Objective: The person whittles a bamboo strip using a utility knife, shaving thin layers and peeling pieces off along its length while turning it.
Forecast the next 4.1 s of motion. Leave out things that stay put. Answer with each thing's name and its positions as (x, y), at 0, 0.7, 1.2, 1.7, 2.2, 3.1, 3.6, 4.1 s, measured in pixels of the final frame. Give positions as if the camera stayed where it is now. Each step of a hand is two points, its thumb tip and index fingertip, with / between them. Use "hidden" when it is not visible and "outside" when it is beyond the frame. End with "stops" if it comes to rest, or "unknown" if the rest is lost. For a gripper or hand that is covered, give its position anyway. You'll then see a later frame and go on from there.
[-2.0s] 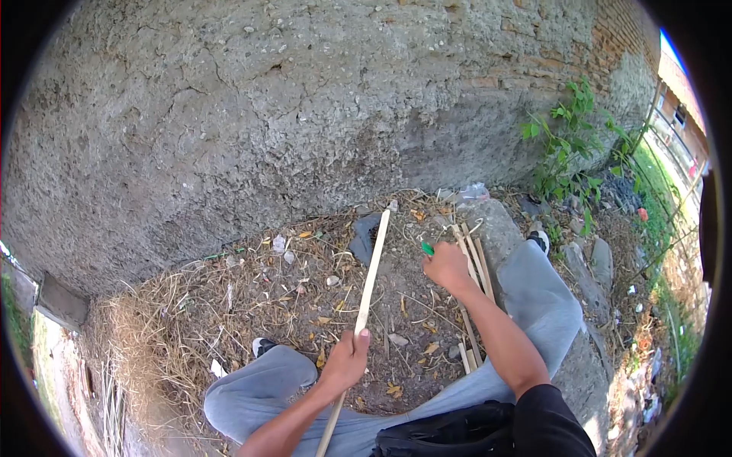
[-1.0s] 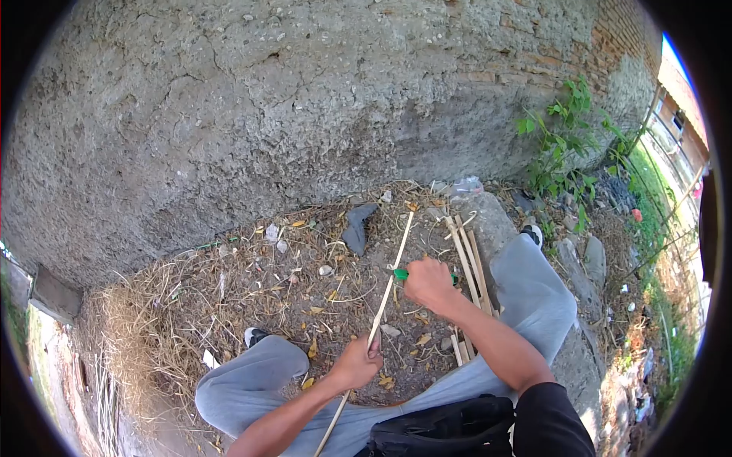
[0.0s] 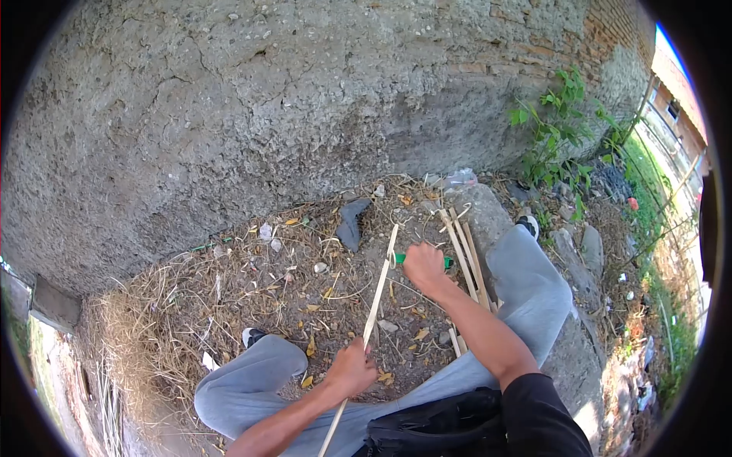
long bamboo strip: (366, 340) (343, 336) (344, 323) (355, 329) (355, 331) (344, 335) (352, 331) (366, 333)
green utility knife: (414, 260) (399, 261) (404, 277) (402, 281) (398, 289) (400, 286) (392, 296) (398, 294)
left hand: (370, 363)/(363, 355) (361, 340)/(349, 343) (362, 316)/(357, 329) (355, 312)/(360, 323) (353, 311)/(362, 328) (361, 319)/(359, 329) (372, 320)/(366, 331) (380, 341)/(370, 340)
right hand: (414, 255)/(417, 257) (399, 269)/(405, 262) (404, 280)/(411, 274) (394, 283)/(399, 281) (393, 290)/(396, 287) (375, 294)/(396, 299) (383, 297)/(391, 295) (394, 293)/(397, 295)

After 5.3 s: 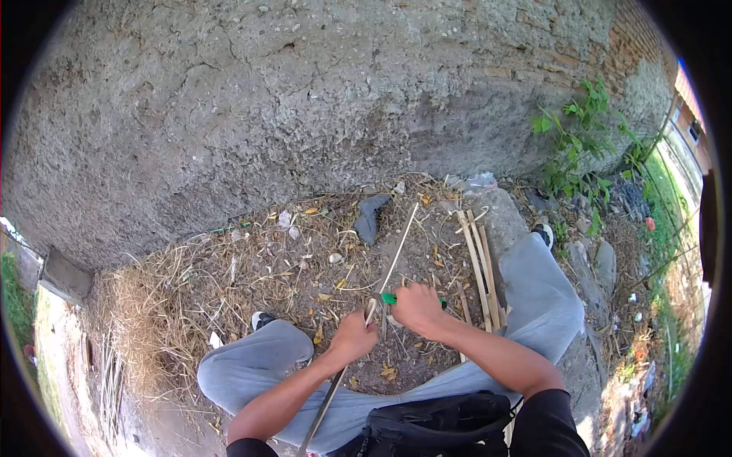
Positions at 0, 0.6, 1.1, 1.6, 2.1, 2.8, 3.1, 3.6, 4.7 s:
long bamboo strip: (361, 330) (373, 356) (346, 330) (349, 329) (357, 325) (377, 319) (378, 317) (344, 303) (465, 89)
green utility knife: (404, 300) (465, 254) (460, 291) (407, 303) (428, 275) (435, 261) (435, 261) (442, 247) (439, 238)
left hand: (370, 324)/(366, 324) (373, 361)/(368, 352) (357, 331)/(347, 325) (358, 331)/(346, 322) (365, 332)/(355, 321) (384, 331)/(391, 329) (369, 311)/(392, 326) (347, 302)/(339, 310) (386, 287)/(382, 288)
right hand: (394, 302)/(401, 302) (463, 249)/(463, 253) (433, 300)/(437, 293) (383, 300)/(387, 308) (405, 259)/(406, 260) (411, 239)/(410, 244) (411, 238)/(413, 246) (435, 244)/(435, 218) (406, 249)/(410, 236)

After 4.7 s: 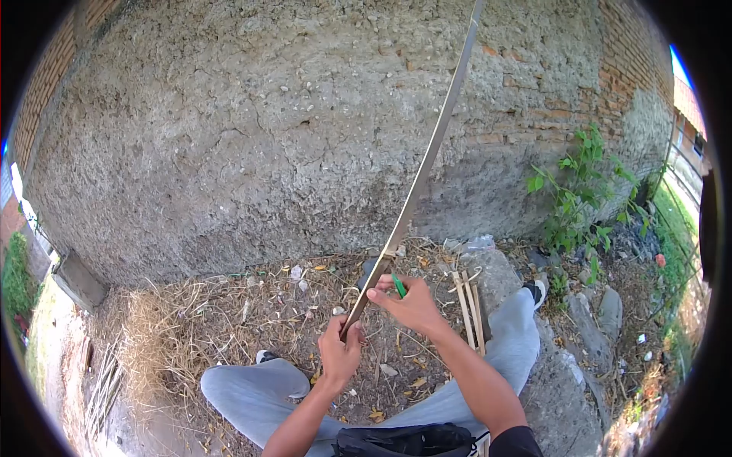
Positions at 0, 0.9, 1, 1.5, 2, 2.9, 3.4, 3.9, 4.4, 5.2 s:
long bamboo strip: (426, 169) (414, 223) (407, 217) (382, 256) (371, 263) (379, 262) (385, 265) (381, 269) (381, 262) (399, 251)
green utility knife: (400, 287) (415, 280) (412, 279) (402, 288) (387, 335) (405, 308) (416, 305) (417, 302) (413, 314) (465, 261)
left hand: (360, 323)/(358, 325) (375, 335)/(358, 343) (380, 338)/(367, 350) (387, 363)/(365, 373) (377, 369)/(355, 373) (377, 370)/(368, 373) (385, 372)/(377, 375) (390, 380)/(373, 379) (389, 376)/(373, 373) (379, 378)/(360, 382)
right hand: (371, 293)/(380, 285) (387, 279)/(388, 269) (383, 285)/(385, 268) (399, 304)/(393, 285) (380, 332)/(392, 331) (399, 303)/(403, 305) (409, 302)/(413, 301) (410, 297)/(415, 298) (411, 316)/(415, 317) (461, 267)/(469, 271)

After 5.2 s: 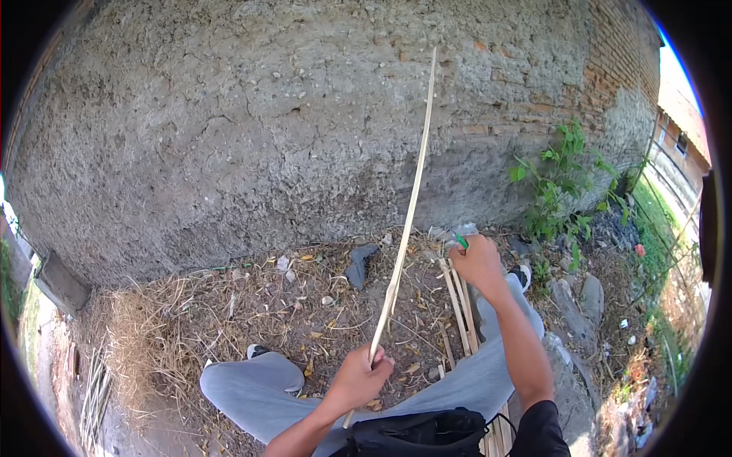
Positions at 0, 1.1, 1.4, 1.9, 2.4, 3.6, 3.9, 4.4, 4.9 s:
long bamboo strip: (406, 234) (387, 239) (388, 243) (389, 242) (390, 242) (409, 211) (415, 211) (428, 246) (385, 319)
green utility knife: (464, 244) (407, 292) (403, 299) (407, 299) (413, 268) (426, 231) (431, 229) (461, 178) (456, 230)
left hand: (393, 361)/(375, 366) (370, 357)/(360, 360) (373, 358)/(365, 359) (375, 357)/(368, 360) (375, 364)/(369, 361) (395, 363)/(384, 357) (409, 365)/(394, 357) (381, 401)/(373, 391) (311, 448)/(305, 447)
right hand: (460, 250)/(467, 254) (402, 288)/(404, 287) (397, 295)/(401, 296) (401, 295)/(404, 297) (410, 266)/(412, 265) (423, 228)/(429, 226) (424, 224)/(432, 221) (459, 190)/(460, 189) (448, 224)/(448, 226)

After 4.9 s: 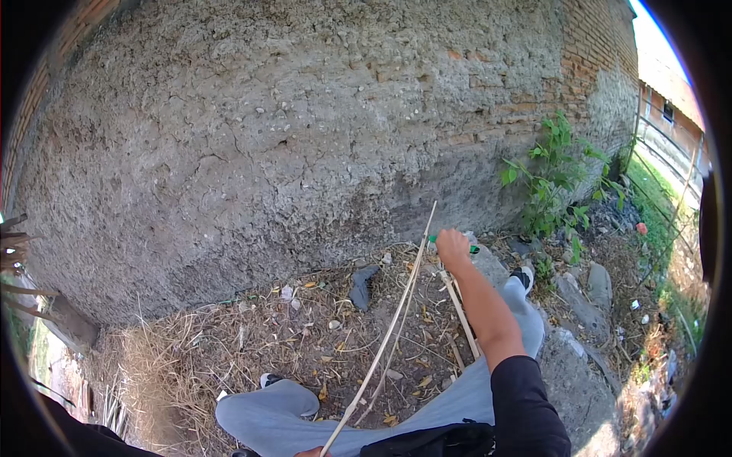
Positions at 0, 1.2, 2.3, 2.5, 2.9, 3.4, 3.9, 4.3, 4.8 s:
long bamboo strip: (387, 339) (385, 334) (396, 337) (390, 348) (397, 375) (344, 377) (307, 407) (279, 368) (351, 326)
green utility knife: (451, 243) (449, 251) (443, 263) (436, 273) (464, 262) (469, 264) (437, 273) (446, 286) (416, 312)
left hand: outside outside/(309, 455) (399, 360)/(390, 372) (391, 365)/(388, 377) (397, 390)/(386, 408) (333, 420)/(324, 437) (310, 421)/(288, 409) (283, 380)/(272, 375) (336, 341)/(326, 334)
right hand: (442, 238)/(442, 240) (441, 254)/(442, 254) (432, 261)/(435, 262) (426, 271)/(429, 273) (455, 260)/(456, 261) (462, 266)/(463, 264) (427, 279)/(437, 277) (430, 295)/(443, 288) (404, 313)/(398, 298)

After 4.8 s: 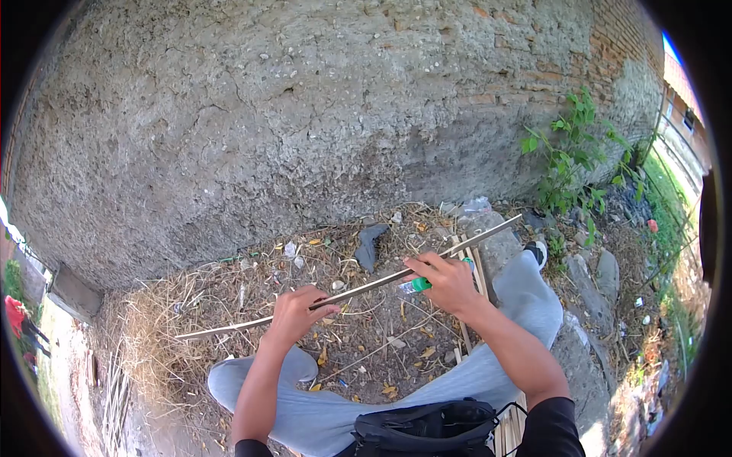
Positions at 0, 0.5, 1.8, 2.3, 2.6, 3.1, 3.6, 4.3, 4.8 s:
long bamboo strip: (355, 292) (332, 295) (318, 307) (415, 182) (483, 191) (396, 220) (383, 265) (379, 298) (379, 297)
green utility knife: (429, 281) (428, 285) (418, 296) (419, 279) (433, 272) (423, 269) (418, 271) (396, 332) (406, 299)
left hand: (337, 309)/(326, 300) (335, 302)/(326, 289) (338, 309)/(333, 306) (379, 323)/(359, 290) (382, 323)/(367, 297) (383, 334)/(378, 355) (370, 348)/(366, 365) (383, 359)/(372, 364) (381, 354)/(372, 358)
right hand: (414, 281)/(409, 263) (418, 293)/(408, 272) (410, 302)/(404, 290) (393, 273)/(397, 269) (406, 261)/(416, 274) (397, 272)/(407, 266) (413, 281)/(416, 270) (392, 337)/(399, 336) (402, 303)/(406, 304)

